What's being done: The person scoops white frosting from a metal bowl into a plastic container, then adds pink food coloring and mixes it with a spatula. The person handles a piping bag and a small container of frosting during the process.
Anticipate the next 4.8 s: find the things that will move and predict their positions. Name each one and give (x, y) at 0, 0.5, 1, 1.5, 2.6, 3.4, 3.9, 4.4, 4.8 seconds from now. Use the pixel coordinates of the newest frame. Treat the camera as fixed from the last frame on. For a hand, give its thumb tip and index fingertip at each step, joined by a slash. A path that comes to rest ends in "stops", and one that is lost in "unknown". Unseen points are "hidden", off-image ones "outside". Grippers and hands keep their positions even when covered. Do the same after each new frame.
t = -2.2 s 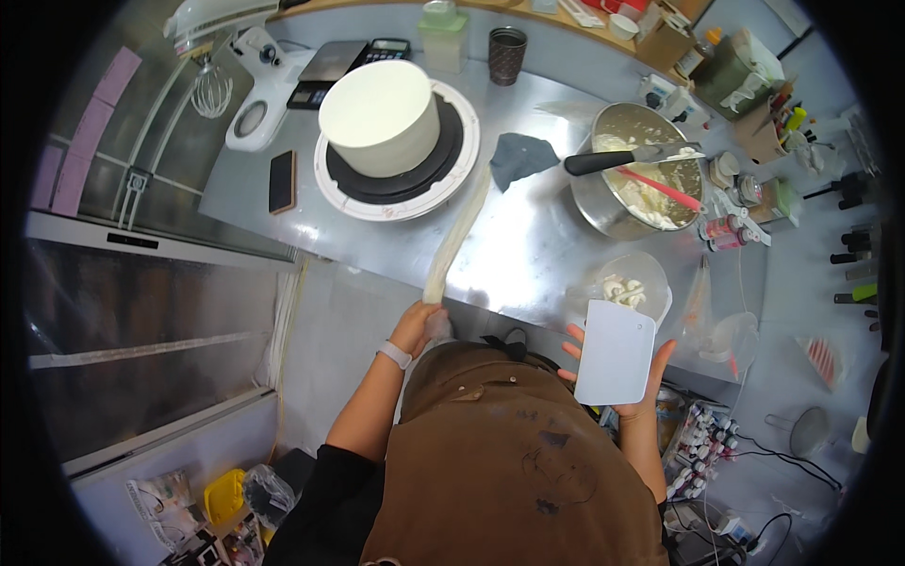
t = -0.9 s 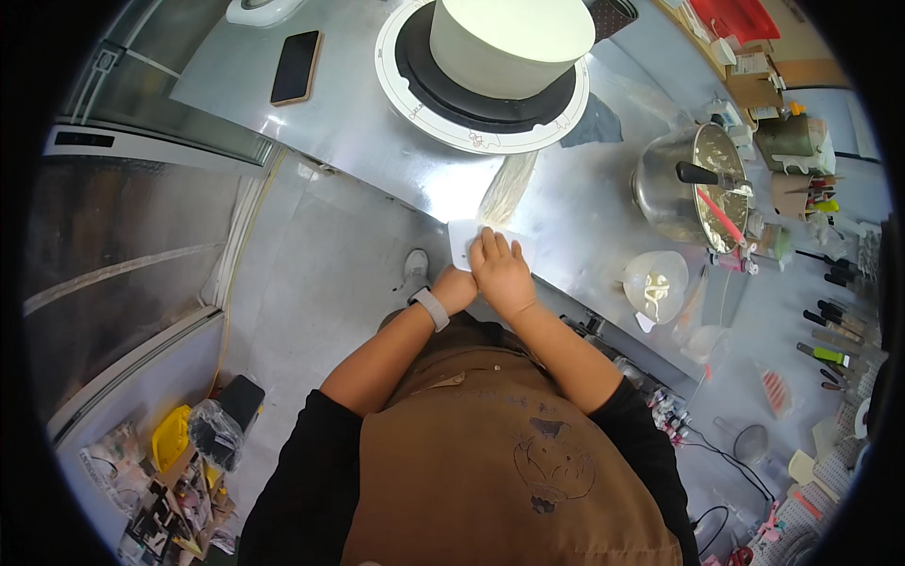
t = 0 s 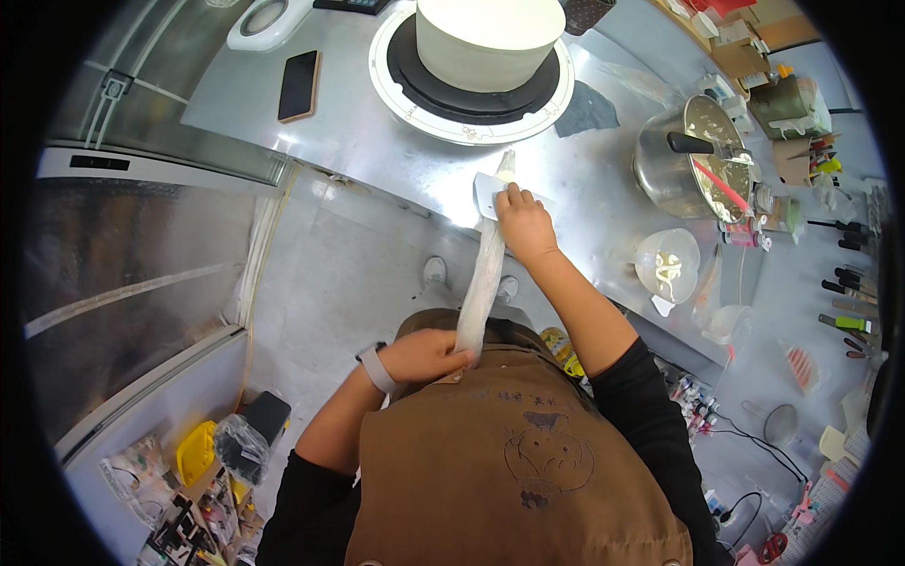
clear piping bag with white frosting: (486, 269) (497, 243) (646, 293) (686, 358) (583, 239) (668, 208) stops
white plastic dough scraper: (502, 198) (578, 215) stops
large red silicone spatula: (720, 184) (720, 184) (720, 184) (720, 184) (720, 184) (720, 184) (719, 178) (731, 176) (752, 194)
left hand: (473, 355)/(469, 360) (481, 265)/(485, 246) (559, 301)/(569, 287) (630, 360)/(635, 354) (486, 251)/(490, 244) (586, 213)/(596, 201) (652, 117)/(645, 121) (653, 171)/(647, 183) (662, 137)/(655, 151)
right hand: (510, 215)/(508, 202) (555, 213)/(571, 188) (683, 259)/(647, 230) (711, 307)/(705, 316) (673, 297)/(667, 310) (645, 290)/(655, 302) (728, 192)/(728, 189) (744, 198)/(740, 192) (747, 241)/(750, 237)

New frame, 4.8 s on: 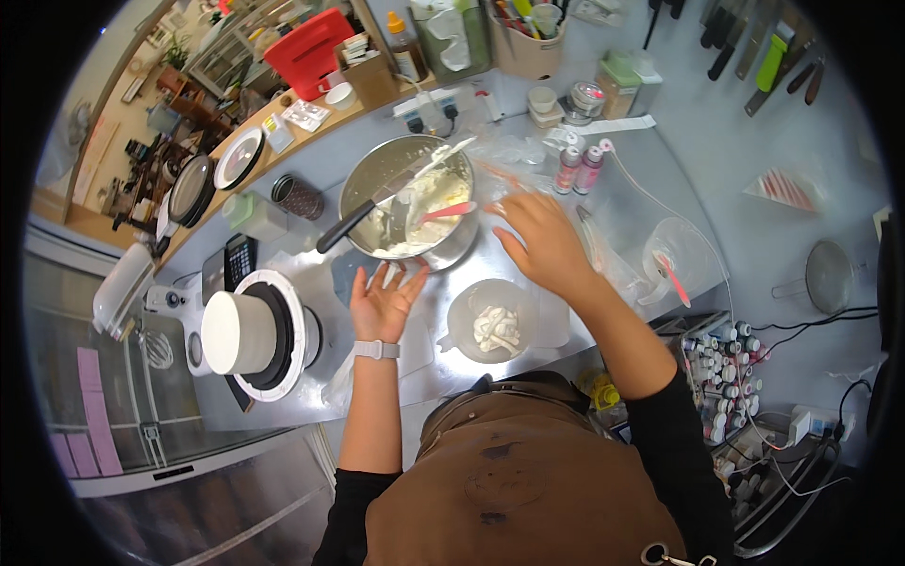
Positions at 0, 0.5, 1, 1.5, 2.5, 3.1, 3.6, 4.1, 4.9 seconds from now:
small pink silicone spatula: (674, 283) (675, 281) (675, 280) (703, 351) (512, 316) (530, 343) (533, 344) (531, 342) (521, 329)
pink food coloring bottle: (567, 168) (567, 168) (567, 168) (559, 168) (443, 328) (448, 349) (453, 356) (458, 352) (469, 323)
left hand: (361, 266)/(394, 257) (398, 265)/(411, 261) (509, 225)/(509, 209) (562, 177)/(552, 156) (453, 342)/(442, 306) (445, 362)/(451, 324) (446, 368)/(456, 328) (448, 364)/(461, 326) (448, 336)/(465, 301)
right hand: (503, 236)/(505, 225) (700, 281)/(693, 291) (698, 302)/(698, 293) (675, 378)/(684, 356) (542, 347)/(536, 340) (565, 355)/(562, 347) (568, 353)/(566, 346) (566, 353)/(561, 343) (550, 340)/(546, 331)

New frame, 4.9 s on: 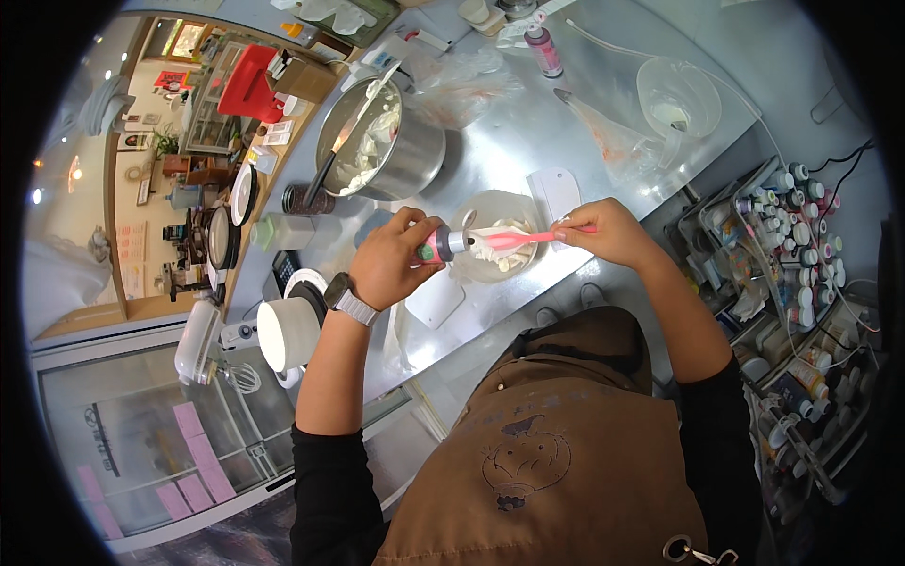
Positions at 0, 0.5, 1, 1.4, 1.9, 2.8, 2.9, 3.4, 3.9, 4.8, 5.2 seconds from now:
translucent plastic jug of frosting: (496, 236) (496, 236) (496, 236) (496, 236) (496, 236) (496, 236) (496, 236) (495, 249) (496, 256) (455, 265) (460, 263)
small pink silicone spatula: (530, 236) (527, 237) (517, 216) (525, 202) (530, 225) (528, 236) (521, 235) (522, 267) (528, 216) (473, 232) (464, 218)
pink food coloring bottle: (440, 245) (435, 246) (414, 248) (388, 240) (424, 182) (511, 89) stops
left hand: (439, 266)/(441, 225) (441, 268)/(438, 227) (435, 263)/(413, 232) (408, 238)/(391, 225) (451, 192)/(432, 165) (446, 249)/(437, 230) (480, 291)/(473, 267) (500, 292)/(488, 281) (493, 302)/(476, 298) (467, 316)/(452, 303) (463, 311)/(448, 304)
right hand: (558, 237)/(556, 229) (553, 237)/(550, 231) (550, 220)/(544, 214) (562, 215)/(562, 205) (574, 240)/(568, 229) (571, 251)/(557, 239) (559, 250)/(550, 240) (561, 266)/(554, 263) (575, 232)/(571, 227) (513, 261)/(504, 254) (508, 229)/(509, 223)

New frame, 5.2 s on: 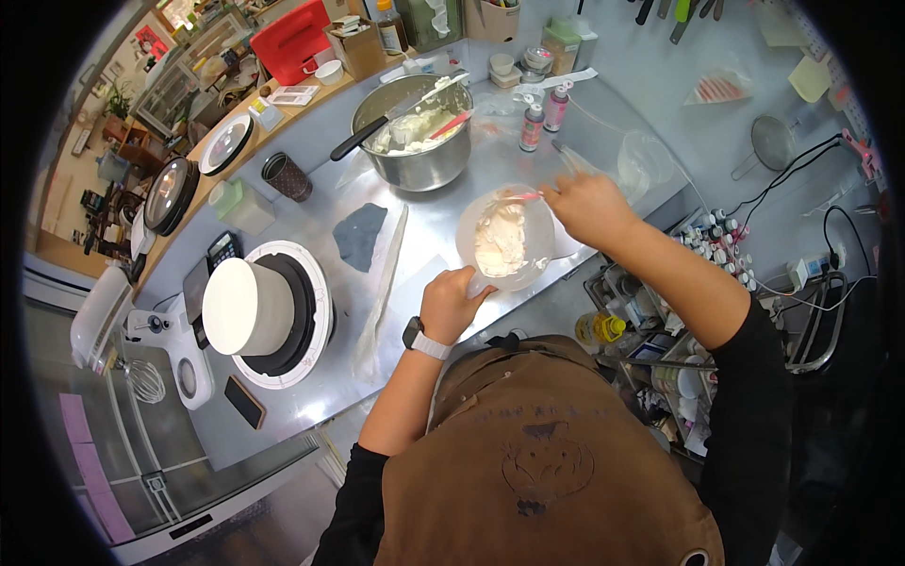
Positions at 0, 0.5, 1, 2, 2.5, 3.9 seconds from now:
translucent plastic jug of frosting: (506, 238) (498, 229) (501, 224) (504, 225) (494, 234) (492, 227)
small pink silicone spatula: (523, 197) (507, 245) (508, 206) (523, 193) (516, 251) (517, 236)
left hand: (494, 288)/(477, 282) (493, 281)/(476, 274) (494, 286)/(479, 275) (494, 281)/(481, 269) (488, 283)/(474, 272) (482, 277)/(471, 264)
right hand: (564, 208)/(563, 205) (552, 237)/(540, 232) (548, 228)/(540, 223) (555, 221)/(546, 216) (557, 250)/(547, 249) (542, 230)/(539, 229)

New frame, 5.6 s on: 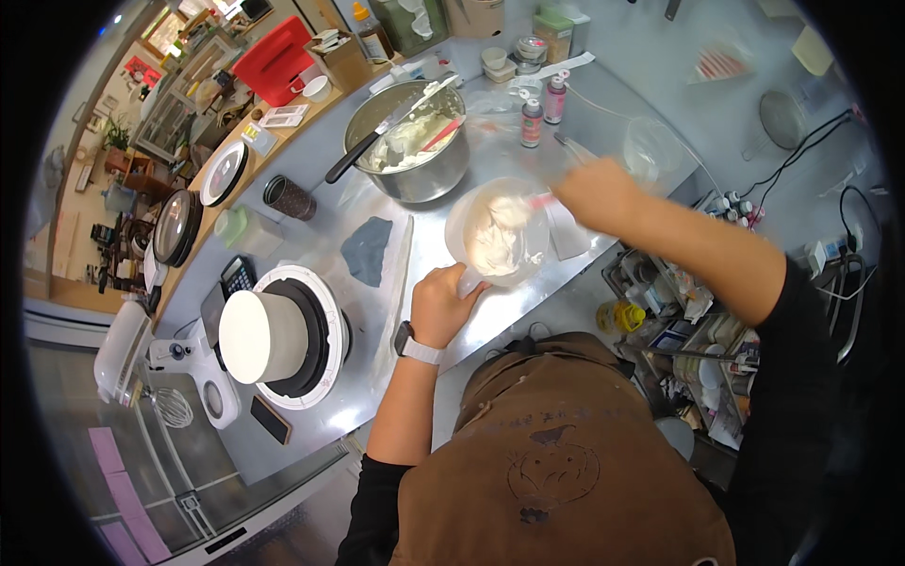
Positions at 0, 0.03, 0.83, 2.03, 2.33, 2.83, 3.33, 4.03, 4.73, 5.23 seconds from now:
translucent plastic jug of frosting: (498, 232) (496, 231) (496, 236) (504, 247) (498, 244) (516, 243) (509, 230) (494, 243) (498, 244) (514, 247)
small pink silicone spatula: (537, 202) (543, 224) (530, 249) (529, 254) (518, 260) (531, 211) (520, 187) (524, 265) (532, 255) (542, 206)
left hand: (493, 285)/(476, 270) (492, 282)/(475, 267) (486, 291)/(474, 277) (490, 304)/(477, 287) (487, 302)/(473, 285) (498, 302)/(490, 283) (494, 292)/(479, 278) (482, 302)/(469, 281) (488, 298)/(476, 283) (499, 299)/(487, 284)
right hand: (562, 214)/(556, 204) (571, 219)/(565, 209) (561, 241)/(552, 241) (566, 253)/(561, 243) (558, 268)/(559, 263) (571, 217)/(571, 209) (559, 189)/(553, 181) (560, 254)/(560, 257) (572, 254)/(561, 248) (573, 209)/(573, 204)

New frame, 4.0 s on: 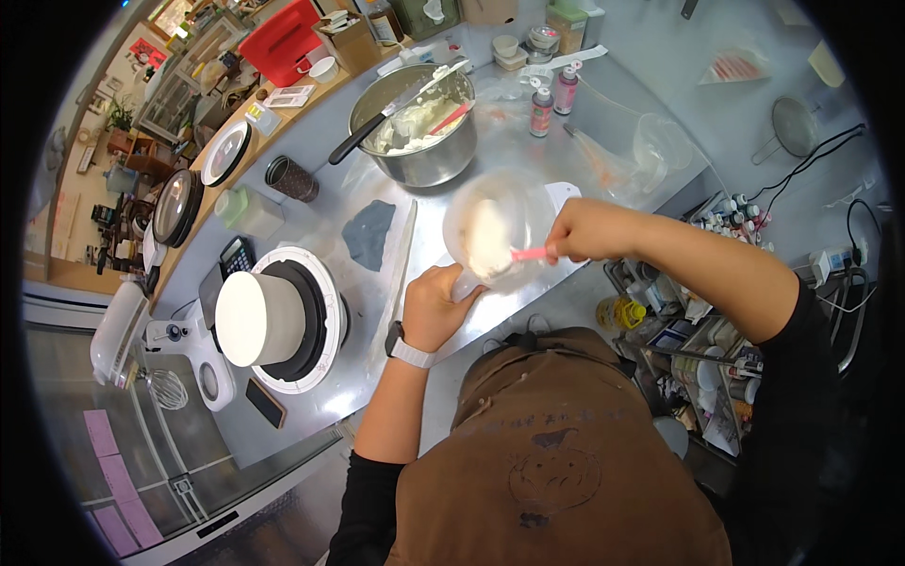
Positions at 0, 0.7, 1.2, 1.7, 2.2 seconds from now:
translucent plastic jug of frosting: (499, 231) (503, 232) (519, 237) (498, 238) (498, 238)
small pink silicone spatula: (529, 255) (537, 245) (549, 196) (532, 195) (532, 195)
left hand: (484, 291)/(472, 269) (490, 287)/(479, 271) (501, 289)/(490, 272) (494, 289)/(474, 272) (303, 418)/(293, 424)
right hand: (566, 246)/(565, 248) (578, 246)/(568, 239) (581, 201)/(582, 195) (566, 178)/(560, 160) (596, 320)/(628, 322)

